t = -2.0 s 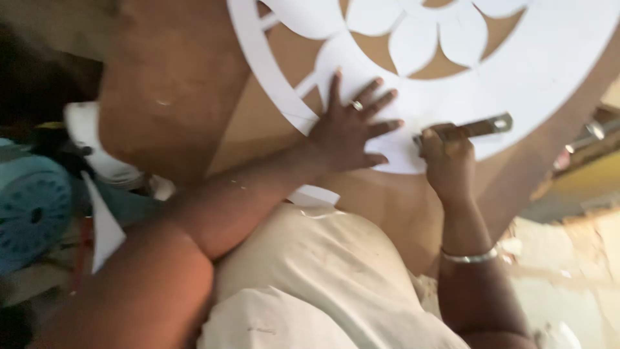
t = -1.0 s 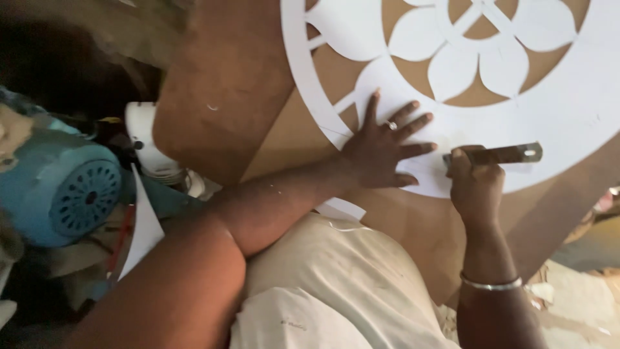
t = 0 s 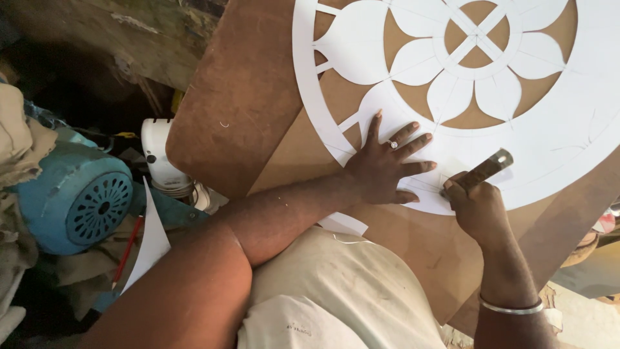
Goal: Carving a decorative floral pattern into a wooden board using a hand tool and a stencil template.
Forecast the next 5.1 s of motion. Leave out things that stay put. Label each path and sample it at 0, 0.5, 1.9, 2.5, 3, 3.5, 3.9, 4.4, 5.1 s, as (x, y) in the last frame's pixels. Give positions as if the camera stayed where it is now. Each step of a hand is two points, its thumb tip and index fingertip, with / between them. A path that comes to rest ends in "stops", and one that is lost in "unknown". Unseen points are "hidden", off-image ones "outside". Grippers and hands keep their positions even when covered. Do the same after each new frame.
flat metal cutting blade: (479, 173) (488, 184) (504, 209) (507, 194) (503, 172) (501, 170) (498, 156) (488, 163) (480, 174)
left hand: (414, 204)/(432, 164) (413, 204)/(432, 164) (419, 209)/(442, 180) (420, 205)/(437, 162) (419, 204)/(433, 160) stops
right hand: (448, 185)/(449, 194) (453, 189)/(449, 194) (468, 191)/(468, 186) (475, 179)/(467, 176) (471, 161)/(461, 165) (467, 160)/(460, 163) (463, 154)/(457, 162) (457, 164)/(450, 172) (450, 177)/(447, 186)

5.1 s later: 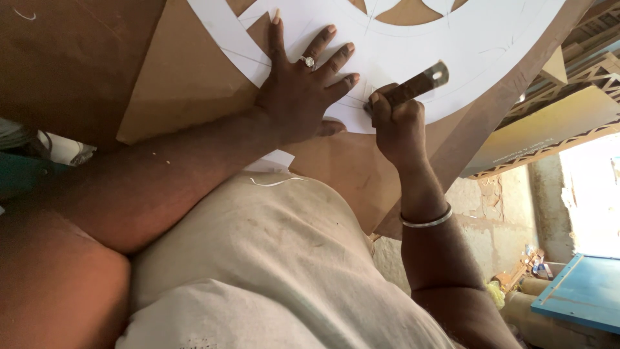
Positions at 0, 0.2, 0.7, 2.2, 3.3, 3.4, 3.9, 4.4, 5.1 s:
flat metal cutting blade: (408, 89) (408, 90) (427, 83) (413, 90) (390, 153) (389, 156) (383, 159) (359, 172) (347, 177)
round white floral stencil: (407, 29) (407, 29) (407, 29) (407, 29) outside outside outside outside outside
left hand: (342, 132)/(354, 76) (344, 131)/(355, 76) (345, 133)/(358, 79) (346, 130)/(358, 75) (307, 132)/(332, 87) (306, 132)/(331, 86) (307, 130)/(325, 84) (304, 110)/(302, 43) (322, 113)/(305, 36)
right hand: (378, 95)/(374, 107) (378, 97)/(375, 109) (392, 77)/(383, 85) (381, 102)/(378, 109) (386, 128)/(387, 106) (384, 130)/(385, 109) (379, 134)/(382, 112) (351, 145)/(353, 120) (339, 147)/(340, 125)

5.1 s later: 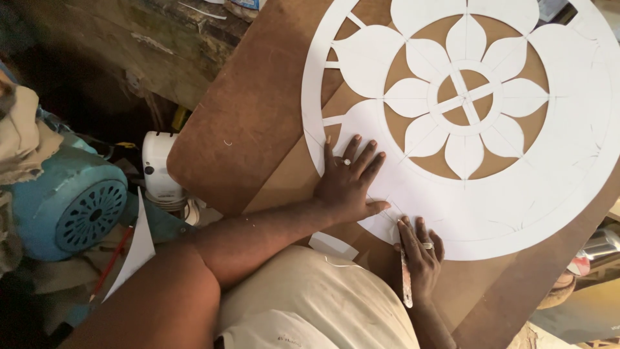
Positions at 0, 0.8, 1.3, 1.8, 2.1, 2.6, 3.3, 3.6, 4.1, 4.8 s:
flat metal cutting blade: (404, 269) (406, 270) (410, 268) (412, 269) (412, 269) (423, 269) (495, 243) (516, 229) (486, 167) (484, 166)
round white floral stencil: (465, 97) (463, 96) (470, 95) (467, 97) (463, 97) (458, 100) (459, 90) (464, 106) (444, 147) (444, 147)
left hand: (386, 209)/(380, 154) (377, 210)/(378, 168) (364, 204)/(359, 163) (352, 203)/(349, 176) (348, 203)/(342, 179) (349, 217)/(344, 180) (374, 219)/(383, 191) (393, 208)/(405, 169) stops
right hand: (399, 240)/(401, 222) (401, 241)/(401, 223) (402, 236)/(405, 220) (402, 236)/(406, 221) (400, 236)/(405, 221) (404, 237)/(408, 220) (478, 215)/(474, 197) (494, 206)/(491, 192) (455, 162)/(449, 163) (453, 161)/(444, 165)

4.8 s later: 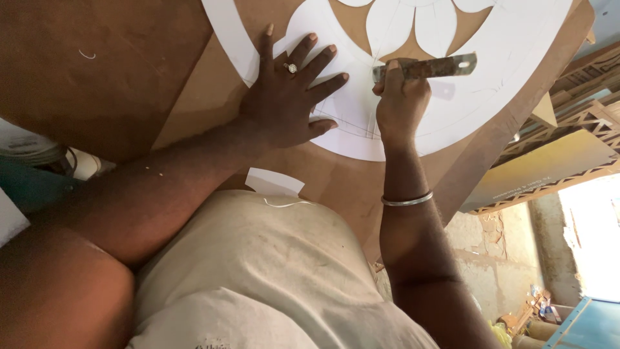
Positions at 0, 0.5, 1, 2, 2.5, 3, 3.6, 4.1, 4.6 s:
flat metal cutting blade: (426, 69) (426, 56) (424, 57) (423, 62) (419, 66) (415, 70) (410, 77) (405, 81) (431, 95)
right hand: (395, 65)/(384, 72) (393, 63)/(385, 66) (391, 63)/(383, 69) (390, 71)/(383, 84) (389, 76)/(383, 84) (385, 82)/(382, 91) (382, 92)/(382, 100) (381, 101)/(383, 101) (399, 93)/(395, 88)

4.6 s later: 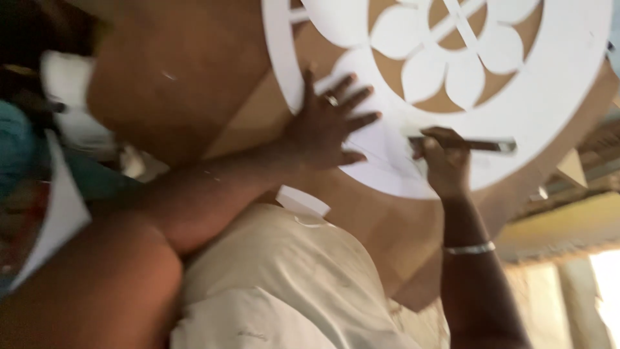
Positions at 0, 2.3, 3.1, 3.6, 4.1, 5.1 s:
flat metal cutting blade: (462, 144) hidden (430, 33) (399, 28) (382, 37) (378, 41)
round white floral stencil: (457, 17) (463, 128) (445, 121) stops
left hand: (362, 159)/(377, 112) (368, 20)/outside (368, 70)/(375, 21) (363, 70)/(367, 18) (359, 74)/(357, 30) (358, 73)/(350, 38)
right hand: (430, 139)/(427, 134) (617, 241)/(583, 230) (408, 30)/(402, 42) (401, 24)/(392, 39) (395, 24)/(388, 36) (386, 26)/(384, 45)

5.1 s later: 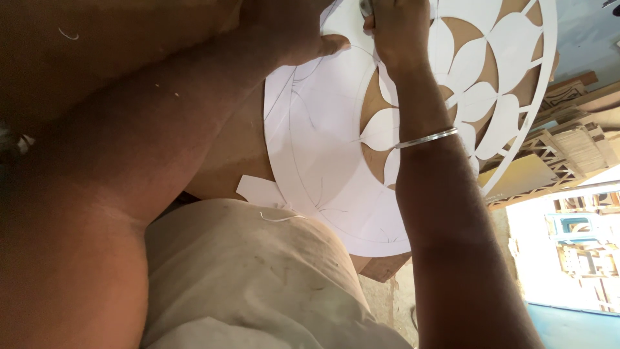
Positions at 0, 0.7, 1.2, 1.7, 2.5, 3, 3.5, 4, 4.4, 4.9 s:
flat metal cutting blade: (367, 7) (367, 16) (378, 16) (387, 14) (394, 20) (397, 22) (399, 27) (396, 25) (405, 54) (415, 87)
right hand: outside/(374, 13) (380, 8)/(372, 18) (373, 16)/(376, 32) (372, 22)/(371, 35) (372, 40)/(373, 50) (373, 47)/(374, 53) (375, 52)/(377, 56) (377, 52)/(377, 54) (377, 67)/(375, 66) (385, 74)/(378, 74)

